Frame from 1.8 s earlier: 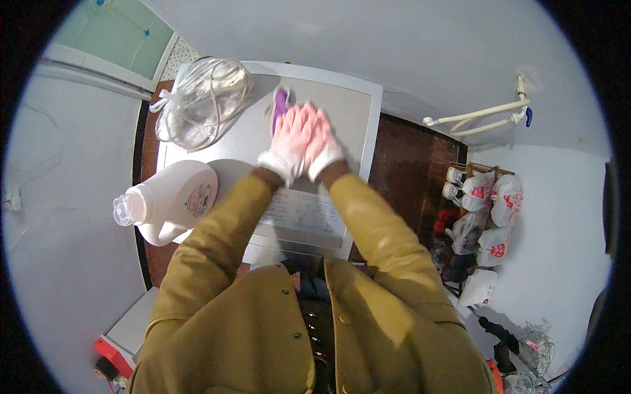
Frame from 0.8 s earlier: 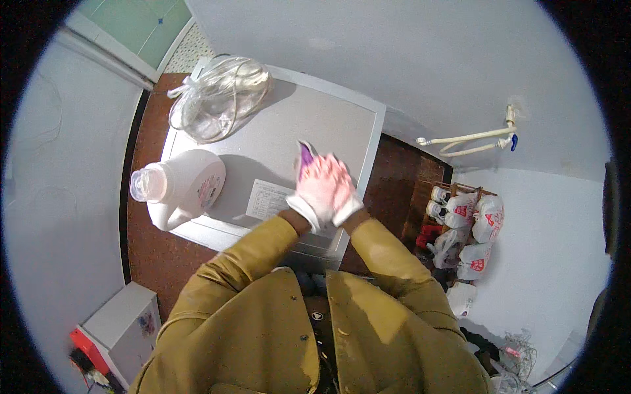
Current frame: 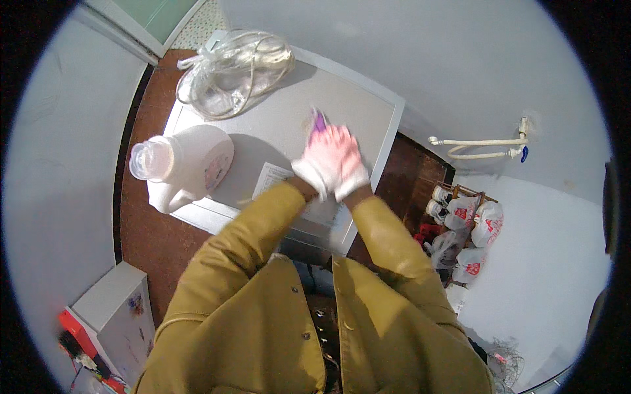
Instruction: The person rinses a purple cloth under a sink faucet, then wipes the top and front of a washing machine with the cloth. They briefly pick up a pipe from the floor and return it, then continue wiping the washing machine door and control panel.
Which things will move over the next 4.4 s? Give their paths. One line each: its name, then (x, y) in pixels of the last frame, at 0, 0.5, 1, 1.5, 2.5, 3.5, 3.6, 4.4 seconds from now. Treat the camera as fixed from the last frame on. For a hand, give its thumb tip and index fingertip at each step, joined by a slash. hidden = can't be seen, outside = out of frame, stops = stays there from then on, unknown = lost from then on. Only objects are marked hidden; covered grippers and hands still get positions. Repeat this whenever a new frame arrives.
purple cloth: (319, 124) (326, 78) (246, 177) (328, 117) (325, 119) (335, 115) (336, 126) (370, 81)
left hand: (353, 163)/(348, 142) (359, 109)/(349, 87) (287, 202)/(274, 177) (354, 154)/(341, 125) (320, 140)/(319, 124) (331, 148)/(332, 137) (330, 157)/(332, 144) (359, 104)/(363, 85)
right hand: (323, 154)/(329, 136) (348, 106)/(339, 94) (267, 206)/(262, 182) (332, 146)/(338, 124) (332, 139)/(330, 129) (338, 140)/(338, 142) (338, 148)/(338, 147) (370, 93)/(372, 81)

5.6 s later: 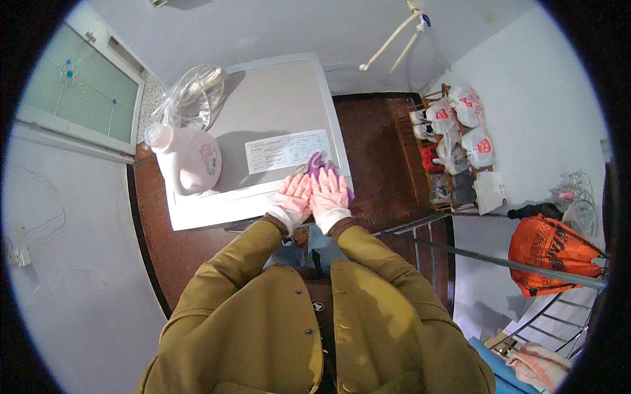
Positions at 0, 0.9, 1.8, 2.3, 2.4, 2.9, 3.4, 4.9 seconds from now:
purple cloth: (322, 169) (297, 135) (299, 90) (328, 155) (332, 167) (296, 224) (390, 332) outside
left hand: (311, 207)/(309, 182) (300, 178)/(288, 149) (306, 126)/(292, 104) (322, 200)/(316, 166) (321, 203)/(318, 172) (290, 231)/(294, 222) (390, 322)/(398, 312) outside
right hand: (311, 196)/(315, 176) (296, 159)/(294, 140) (304, 110)/(301, 92) (322, 183)/(328, 161) (319, 191)/(327, 169) (295, 232)/(295, 227) (408, 341)/(401, 326) outside

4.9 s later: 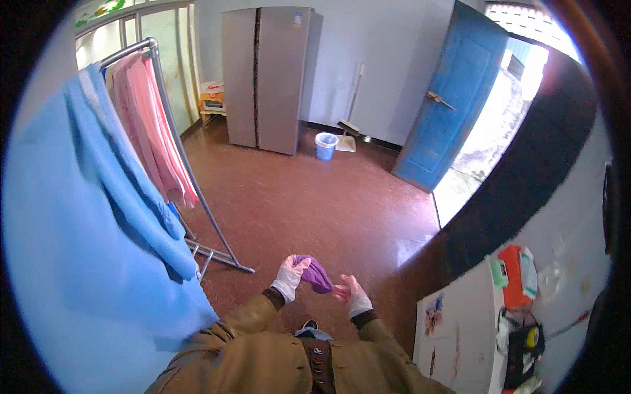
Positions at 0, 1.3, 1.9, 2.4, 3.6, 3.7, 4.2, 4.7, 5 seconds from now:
purple cloth: (315, 275) (255, 116) (226, 107) hidden hidden hidden (207, 126) (213, 102) (206, 99)
left hand: (308, 258)/(305, 255) (255, 112)/(250, 111) (201, 114)/(202, 115) (202, 85)/(204, 85) (253, 52)/(254, 48) (255, 54)/(257, 50) (253, 58)/(254, 57) (218, 98)/(220, 100) (212, 99)/(214, 101)
right hand: (351, 276)/(341, 277) (270, 134)/(268, 140) (230, 102)/(225, 107) (251, 121)/(255, 124) (234, 116)/(237, 120) (231, 115)/(233, 119) (210, 124)/(212, 127) (210, 101)/(210, 105) (202, 97)/(202, 103)

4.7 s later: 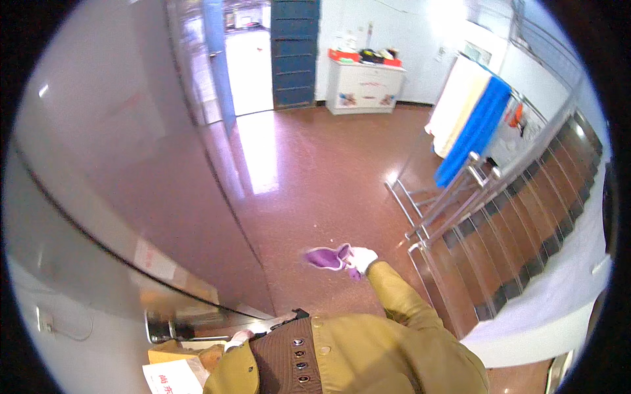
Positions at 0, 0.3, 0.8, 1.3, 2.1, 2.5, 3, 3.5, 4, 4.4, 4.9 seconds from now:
purple cloth: (330, 259) (363, 237) (375, 210) (381, 162) (378, 101) (389, 92) (402, 90) (394, 79) (419, 83) (431, 89) (453, 103)
left hand: (258, 336)/(254, 337) (318, 282)/(312, 282) (370, 194)/(364, 192) (385, 154)/(385, 155) (373, 96)/(373, 96) (389, 89)/(392, 89) (384, 89)/(384, 90) (391, 77)/(393, 80) (419, 79)/(421, 81) (427, 87)/(426, 90) (440, 97)/(441, 99)
right hand: (341, 257)/(341, 260) (375, 233)/(376, 232) (381, 193)/(372, 202) (389, 154)/(386, 161) (383, 100)/(384, 104) (393, 96)/(392, 98) (404, 86)/(403, 89) (395, 81)/(394, 81) (420, 84)/(418, 89) (438, 87)/(437, 89) (456, 101)/(456, 105)

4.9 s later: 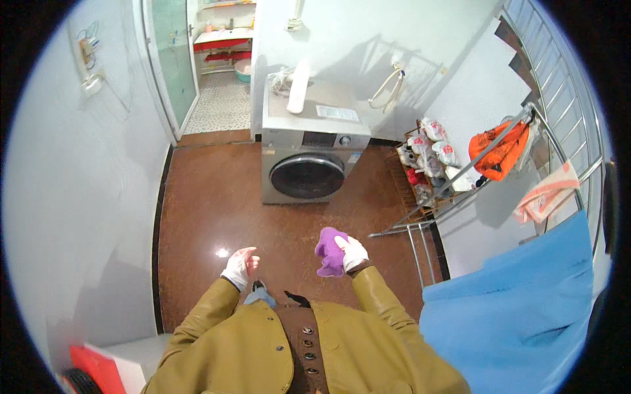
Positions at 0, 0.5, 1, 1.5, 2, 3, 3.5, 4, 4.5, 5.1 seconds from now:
purple cloth: (330, 251) (362, 132) (329, 114) (350, 115) (333, 113) (372, 129) (321, 110) (351, 101) (381, 147) (343, 114)
left hand: (249, 248)/(253, 249) (273, 149)/(276, 150) (264, 118)/(263, 111) (275, 124)/(264, 119) (282, 123)/(270, 115) (273, 130)/(265, 120) unknown
right hand: (336, 237)/(334, 235) (371, 114)/(371, 116) (330, 120)/(338, 111) (349, 114)/(358, 111) (325, 114)/(331, 107) (370, 117)/(374, 122) (323, 119)/(321, 117) (350, 109)/(350, 104) (374, 140)/(374, 143) (338, 115)/(336, 111)

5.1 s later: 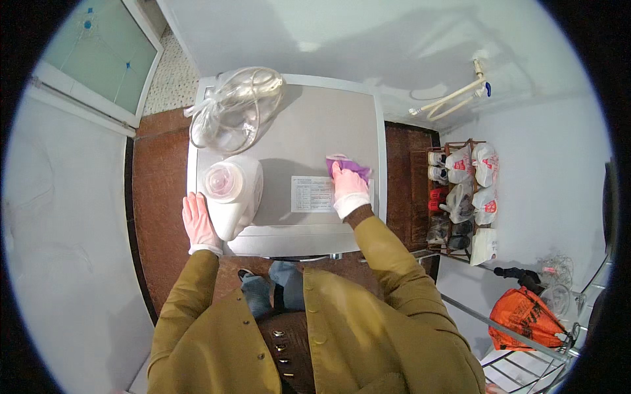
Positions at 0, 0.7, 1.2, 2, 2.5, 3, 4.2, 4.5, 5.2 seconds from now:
purple cloth: (350, 169) (372, 175) (387, 217) (266, 233) (193, 236) (259, 231) (260, 243) (220, 229) (334, 242)
left hand: (216, 211)/(200, 192) (226, 214)/(209, 190) (212, 204)/(199, 187) (206, 202)/(204, 187) (183, 222)/(203, 212) (193, 222)/(206, 209) (205, 230)/(204, 222) (202, 226)/(203, 219) (194, 230)/(198, 220)
right hand: (338, 174)/(338, 157) (359, 181)/(356, 178) (372, 222)/(364, 219) (269, 243)/(271, 243) (207, 247)/(201, 237) (230, 234)/(230, 223) (251, 244)/(254, 245) (222, 236)/(223, 236) (323, 232)/(327, 222)

